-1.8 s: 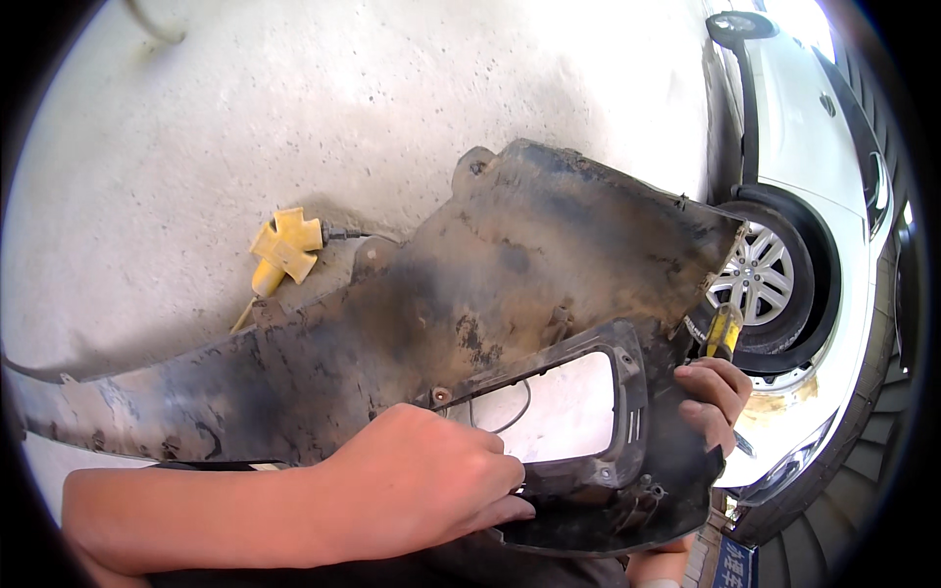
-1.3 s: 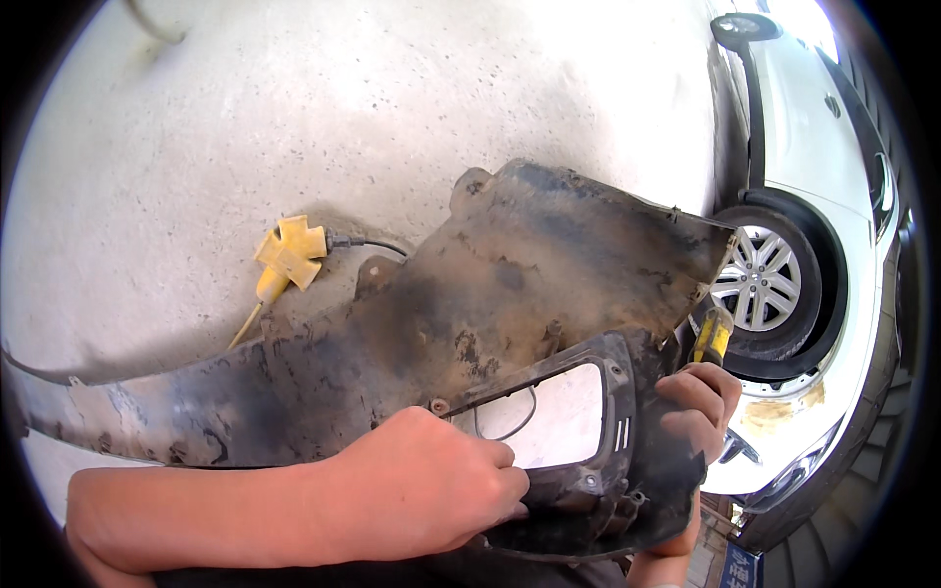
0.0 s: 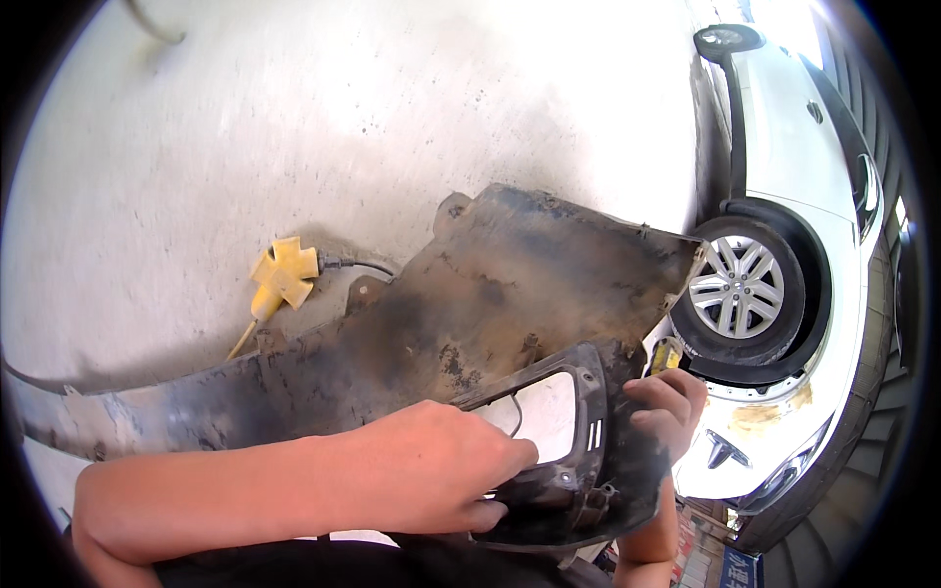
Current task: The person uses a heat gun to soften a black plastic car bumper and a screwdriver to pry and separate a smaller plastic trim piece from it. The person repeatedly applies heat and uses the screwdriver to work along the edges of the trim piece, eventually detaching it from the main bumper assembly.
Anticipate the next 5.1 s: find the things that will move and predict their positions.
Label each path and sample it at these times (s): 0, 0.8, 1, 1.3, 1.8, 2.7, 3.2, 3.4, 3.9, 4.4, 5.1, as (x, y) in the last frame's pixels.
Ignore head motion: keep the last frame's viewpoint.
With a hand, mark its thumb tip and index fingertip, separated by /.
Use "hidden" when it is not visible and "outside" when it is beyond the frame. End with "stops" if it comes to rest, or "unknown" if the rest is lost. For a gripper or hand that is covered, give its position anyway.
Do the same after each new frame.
black plastic car bumper: (434, 345) (512, 364) (500, 371) (468, 371) (440, 382) (350, 256) (290, 238) (357, 248) (292, 239) (295, 246) (306, 229)
flat screwdriver with yellow and black handle: (665, 362) (653, 434) (707, 441) (775, 450) (769, 468) (656, 196) (636, 131) (652, 166) (473, 400) (470, 418) (470, 418)
dark grey corded heat gun: hidden hidden hidden (715, 324) (715, 324) (715, 324) (715, 324) (715, 324) (715, 324) (650, 311) (713, 370)
left hand: (495, 509)/(495, 469) (449, 468)/(483, 427) (422, 454)/(466, 411) (438, 451)/(457, 356) (406, 442)/(425, 366) (309, 412)/(271, 366) (278, 445)/(228, 417) (335, 424)/(256, 401) (299, 405)/(256, 389) (292, 390)/(253, 378) (290, 369)/(260, 360)
right hand: (609, 418)/(629, 420) (541, 402)/(607, 327) (534, 388)/(613, 309) (541, 359)/(624, 291) (541, 357)/(616, 283) (474, 147)/(521, 113) (462, 90)/(493, 117) (527, 126)/(525, 140) (432, 384)/(442, 378) (489, 293)/(485, 308) (657, 408)/(645, 374)

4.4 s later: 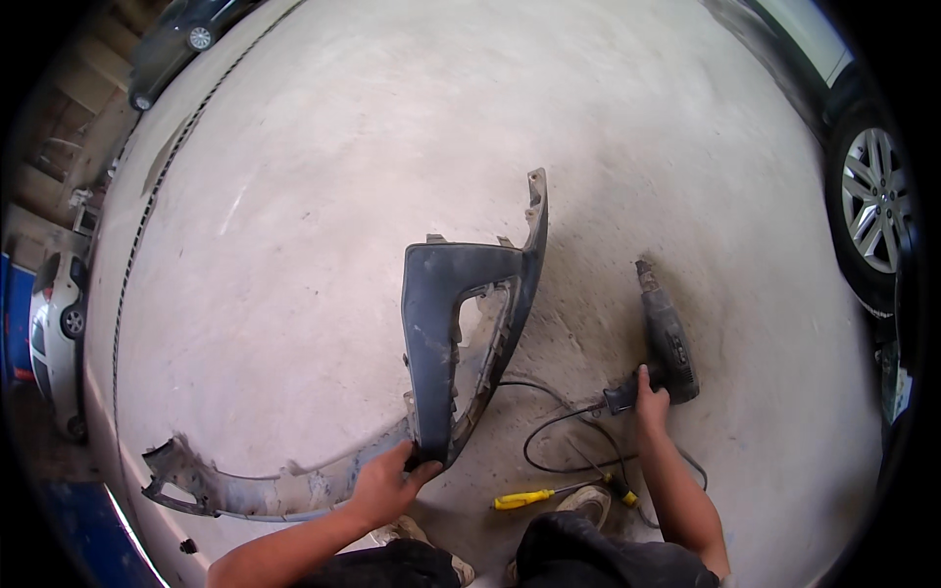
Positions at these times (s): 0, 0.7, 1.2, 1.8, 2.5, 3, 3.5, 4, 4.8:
black plastic car bumper: (432, 379) (432, 368) (396, 355) (391, 355) (409, 357) (426, 358) stops
dark grey corded heat gun: (666, 341) (781, 367) (679, 403) (640, 393) (627, 396) (618, 385) (616, 415) (617, 401) (595, 416)
left hand: (438, 468)/(415, 463) (431, 452)/(419, 451) (412, 464)/(411, 460) (416, 470)/(421, 461) (421, 469)/(424, 459) stops
right hand: (639, 368)/(649, 382) (777, 431)/(771, 394) (667, 510)/(672, 463) (645, 486)/(646, 440) (645, 485)/(645, 437) (652, 483)/(652, 435) (650, 478)/(650, 428) (652, 478)/(651, 426) (647, 471)/(643, 421)

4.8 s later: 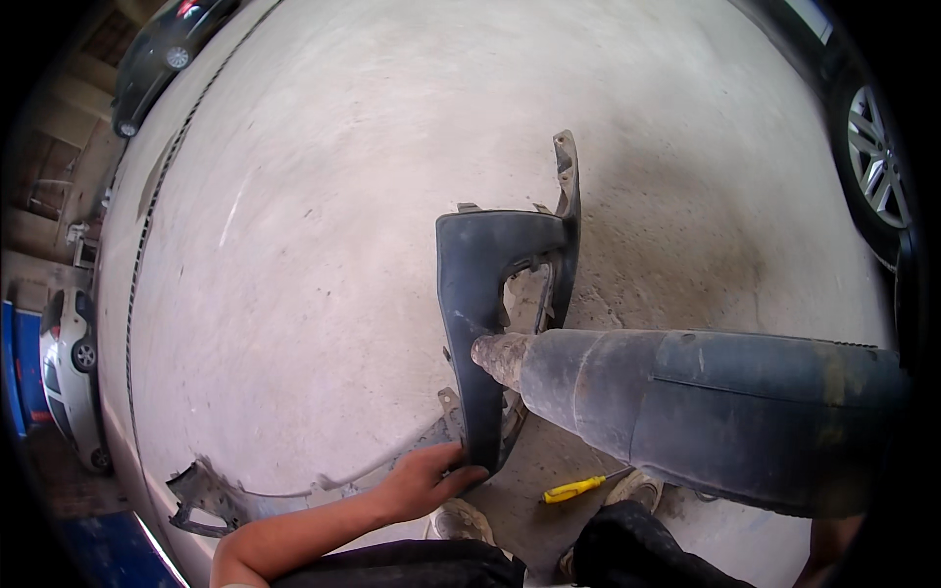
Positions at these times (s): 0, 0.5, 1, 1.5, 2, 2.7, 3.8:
black plastic car bumper: (466, 360) (452, 378) (478, 352) (456, 356) (426, 353) (355, 307) (340, 304)
dark grey corded heat gun: (698, 409) (665, 399) (720, 363) (707, 361) (690, 365) (663, 358) (650, 338)
left hand: (478, 473)/(468, 466) (472, 475)/(465, 469) (476, 475)/(469, 468) (476, 474)/(471, 466) (460, 478)/(457, 470) (438, 497)/(445, 483) (435, 497)/(444, 482)
right hand: (717, 453)/(710, 399) (713, 450)/(705, 397) (726, 457)/(721, 402) (726, 452)/(716, 395) (730, 440)/(710, 383) (705, 402)/(673, 379) (700, 385)/(656, 378)

